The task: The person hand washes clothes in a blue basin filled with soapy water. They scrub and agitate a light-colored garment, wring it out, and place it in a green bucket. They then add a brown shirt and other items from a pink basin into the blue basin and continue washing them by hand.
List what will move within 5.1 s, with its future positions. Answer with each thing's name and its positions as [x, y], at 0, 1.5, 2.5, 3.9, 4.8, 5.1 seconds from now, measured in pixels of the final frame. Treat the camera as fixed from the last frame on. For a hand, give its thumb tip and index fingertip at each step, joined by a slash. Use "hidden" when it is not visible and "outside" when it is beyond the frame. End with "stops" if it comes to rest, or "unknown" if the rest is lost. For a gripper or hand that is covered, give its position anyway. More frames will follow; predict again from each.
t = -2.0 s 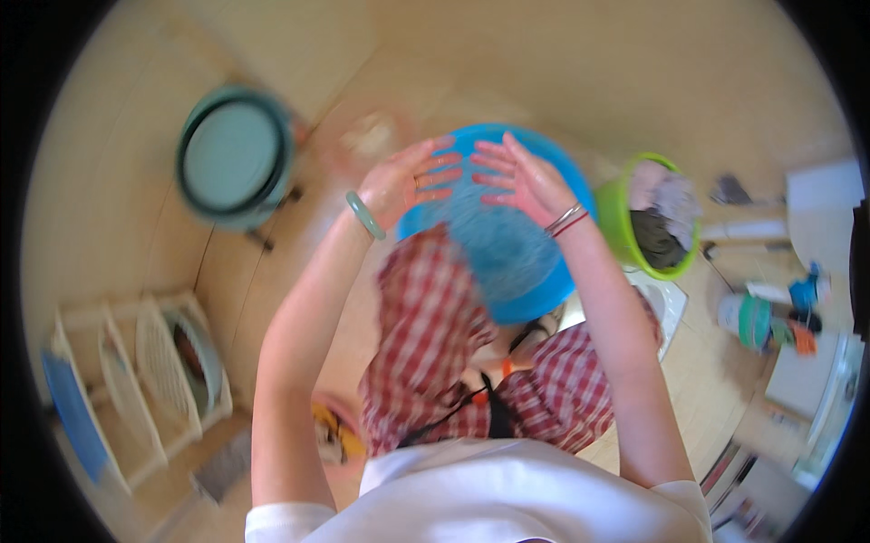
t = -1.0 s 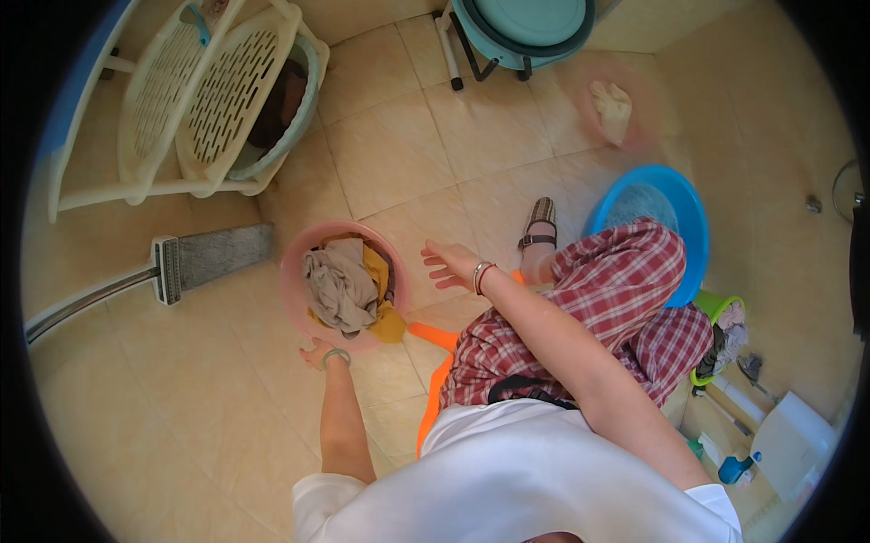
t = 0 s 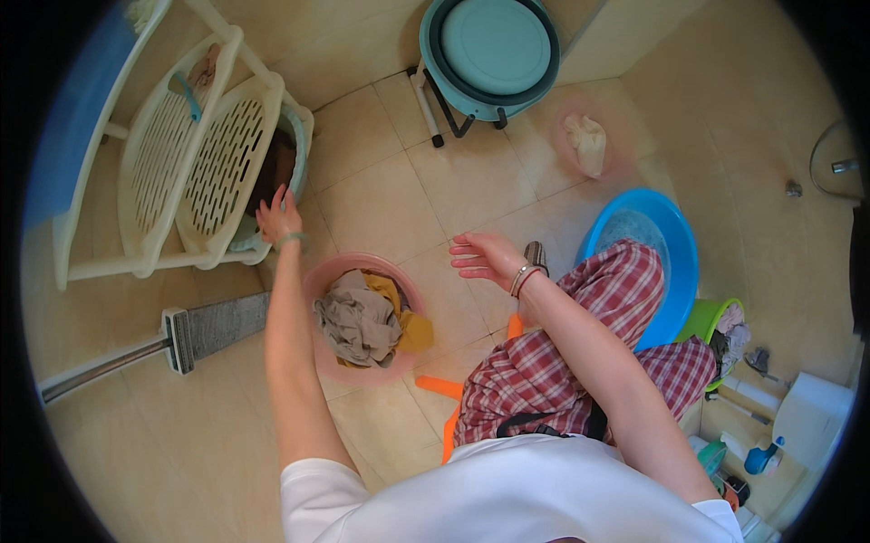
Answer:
brown garment: [276, 166] [629, 189] [708, 170] [571, 113] [419, 302] [135, 298]
left hand: [286, 195]/[272, 196] [546, 145]/[570, 149] [522, 140]/[526, 109] [473, 94]/[476, 59] [346, 294]/[359, 220] [130, 368]/[124, 322]
right hand: [466, 231]/[455, 240] [690, 216]/[674, 185] [819, 176]/[799, 139] [660, 123]/[620, 90] [438, 264]/[408, 231] [388, 332]/[349, 221]

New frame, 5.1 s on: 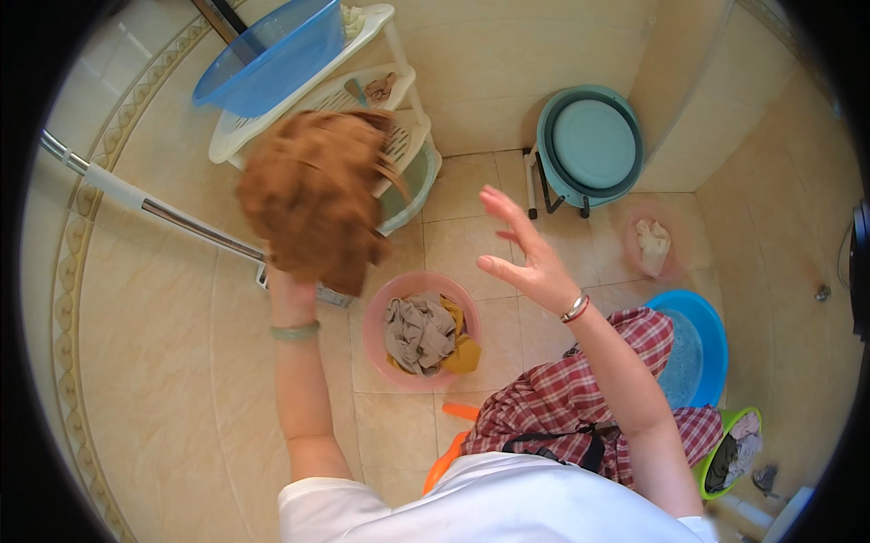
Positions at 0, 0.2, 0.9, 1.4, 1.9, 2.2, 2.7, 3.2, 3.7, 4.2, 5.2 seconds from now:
brown garment: [315, 193] [285, 194] [298, 153] [317, 140] stops
pink plastic basin: [421, 331] [421, 331] [421, 331] [421, 331] [426, 336] [426, 315] [536, 220] [688, 280] [723, 308] [611, 255] [551, 269]
gray garment: [417, 333] [417, 333] [417, 333] [417, 333] [423, 335] [421, 315] [525, 217] [665, 315] [641, 428] stops
mustard yellow garment: [461, 346] [461, 346] [461, 346] [461, 346] [469, 355] [468, 325] [571, 276] [630, 322] [648, 377] stops
left hand: [285, 223]/[298, 200] [269, 209]/[265, 195] [298, 138]/[282, 130] [331, 222]/[320, 205] [402, 370]/[391, 372] [405, 358]/[399, 351] [489, 257]/[485, 247] [654, 271]/[683, 253] [693, 280]/[722, 290] [568, 256]/[571, 223] [542, 276]/[538, 255]
right hand: [482, 266]/[484, 203] [477, 271]/[470, 246] [499, 293]/[491, 290] [486, 312]/[480, 312] [489, 325]/[488, 331] [490, 311]/[494, 312] [633, 225]/[631, 231] [736, 335]/[724, 342] [716, 382]/[716, 382] [700, 371]/[699, 372] [659, 395]/[675, 385]

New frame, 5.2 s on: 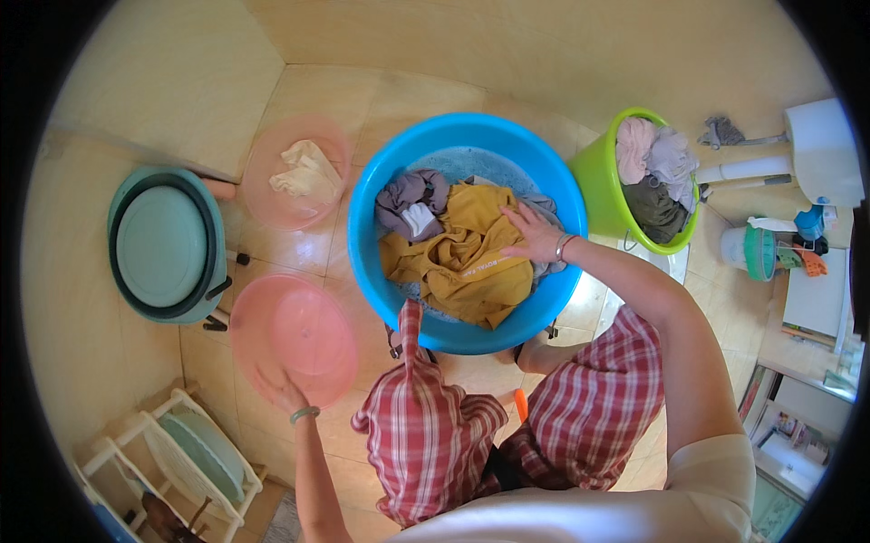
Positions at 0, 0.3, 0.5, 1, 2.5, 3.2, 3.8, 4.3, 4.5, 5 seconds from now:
gray garment: [544, 224] [500, 235] [517, 244] [502, 257] [483, 276] [437, 227] [448, 237] [429, 231] [438, 222] [439, 234]
mustard yellow garment: [469, 255] [453, 269] [468, 256] [451, 243] [492, 289] stops
dark purple garment: [412, 205] [395, 201] [416, 196] [392, 215] [474, 245] stops
left hand: [289, 363]/[265, 361] [450, 255]/[450, 215] [449, 238]/[461, 200] [423, 216]/[426, 186] [444, 265]/[448, 241] [407, 221]/[391, 201] [439, 200]/[428, 183] [420, 185]/[441, 189] [422, 178]/[453, 177] [424, 206]/[409, 198]
right hand: [503, 253]/[505, 208] [470, 266]/[465, 233] [492, 247]/[485, 226] [481, 199]/[475, 184] [524, 234]/[521, 222] [523, 213]/[518, 202] [467, 198]/[475, 186] [414, 261]/[414, 246] [415, 227]/[425, 221] [483, 197]/[486, 186]

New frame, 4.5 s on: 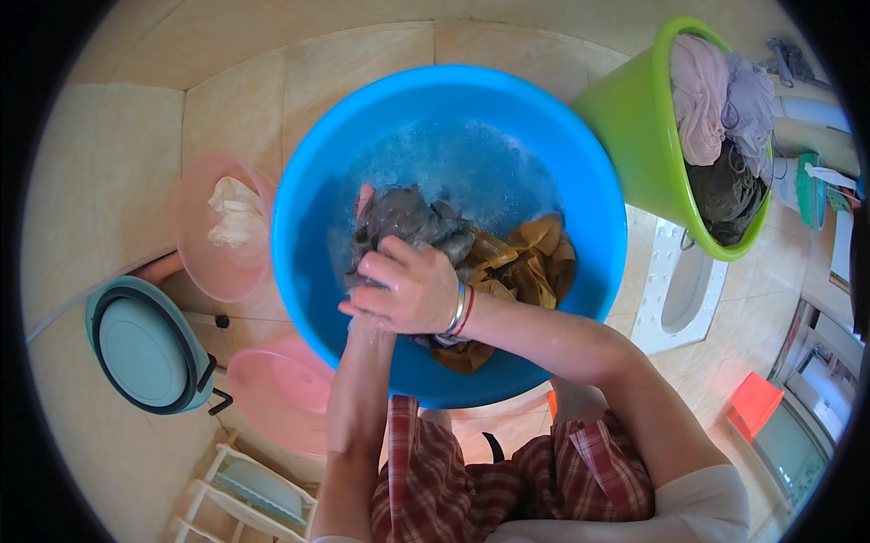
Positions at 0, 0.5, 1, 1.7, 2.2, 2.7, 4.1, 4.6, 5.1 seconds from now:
gray garment: [412, 228] [425, 223] [414, 233] [429, 244] [411, 237] [411, 242] [419, 233] [433, 250] [452, 252]
left hand: [359, 197]/[404, 180] [382, 221]/[363, 209] [363, 203]/[398, 190] [366, 218]/[376, 211] [365, 217]/[379, 208] [363, 220]/[387, 198] [394, 213]/[371, 193] [393, 216]/[417, 205] [400, 220]/[397, 220]
right hand: [354, 303]/[365, 292] [465, 179]/[466, 161] [379, 309]/[395, 292] [433, 181]/[440, 182] [423, 201]/[436, 194] [346, 336]/[358, 321] [446, 198]/[445, 167] [380, 339]/[382, 325] [444, 185]/[459, 188]

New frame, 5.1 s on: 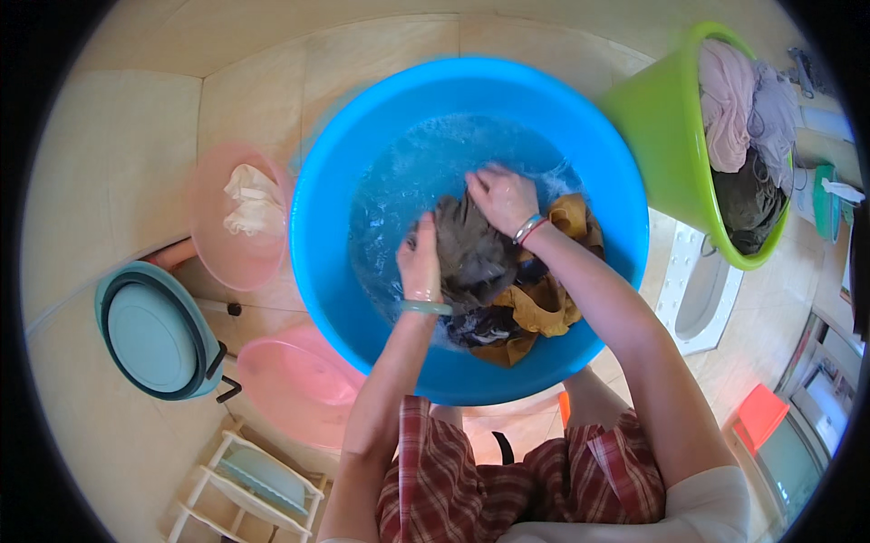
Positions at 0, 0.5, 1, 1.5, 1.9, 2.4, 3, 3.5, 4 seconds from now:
gray garment: [469, 247] [439, 234] [445, 240] [459, 239] [459, 224] [440, 214] [427, 229] [433, 240] [418, 237]
left hand: [417, 213]/[414, 213] [397, 206]/[414, 196] [411, 202]/[424, 201] [412, 234]/[387, 214] [418, 309]/[425, 300] [399, 199]/[392, 179] [391, 211]/[406, 192] [377, 236]/[374, 227] [373, 220]/[412, 207]
right hand: [463, 179]/[478, 182] [440, 210]/[446, 199] [372, 303]/[388, 295] [490, 163]/[497, 190] [498, 171]/[503, 158] [453, 180]/[467, 163] [369, 313]/[381, 302] [445, 181]/[458, 172] [394, 317]/[398, 301]

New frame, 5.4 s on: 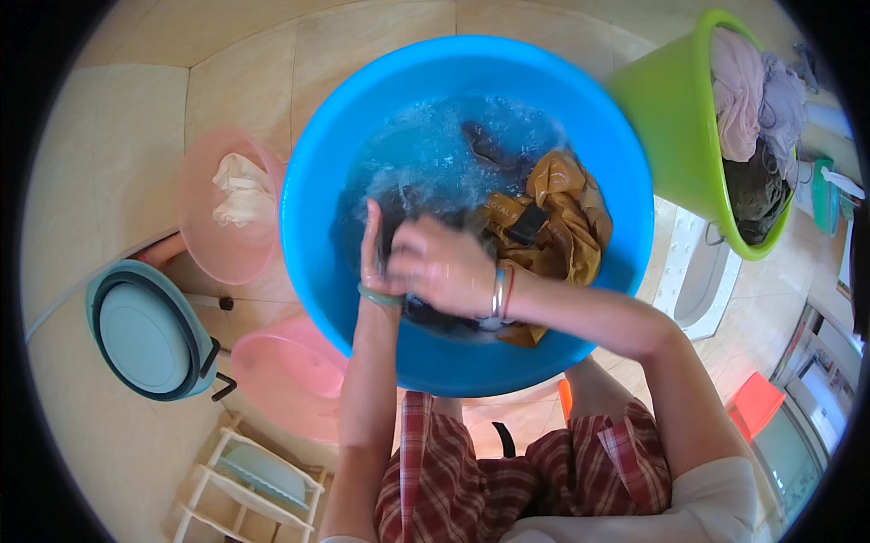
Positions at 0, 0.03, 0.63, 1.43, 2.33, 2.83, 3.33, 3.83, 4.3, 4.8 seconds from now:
gray garment: [415, 224] [426, 226] [423, 262] [427, 222] [425, 228] [418, 231] [404, 210] [456, 190] [442, 212] [421, 200]
left hand: [375, 202]/[413, 188] [377, 198]/[415, 186] [374, 218]/[405, 197] [373, 197]/[414, 180] [348, 221]/[366, 201] [368, 201]/[414, 186] [367, 209]/[403, 188] [432, 240]/[390, 208] [375, 270]/[371, 262] [361, 224]/[345, 206]
right hand: [403, 284]/[403, 272] [401, 312]/[400, 301] [378, 226]/[390, 225] [402, 301]/[397, 291] [441, 152]/[457, 153] [389, 306]/[383, 296] [353, 279]/[366, 273] [510, 136]/[500, 135] [499, 183]/[467, 152] [427, 170]/[434, 129]

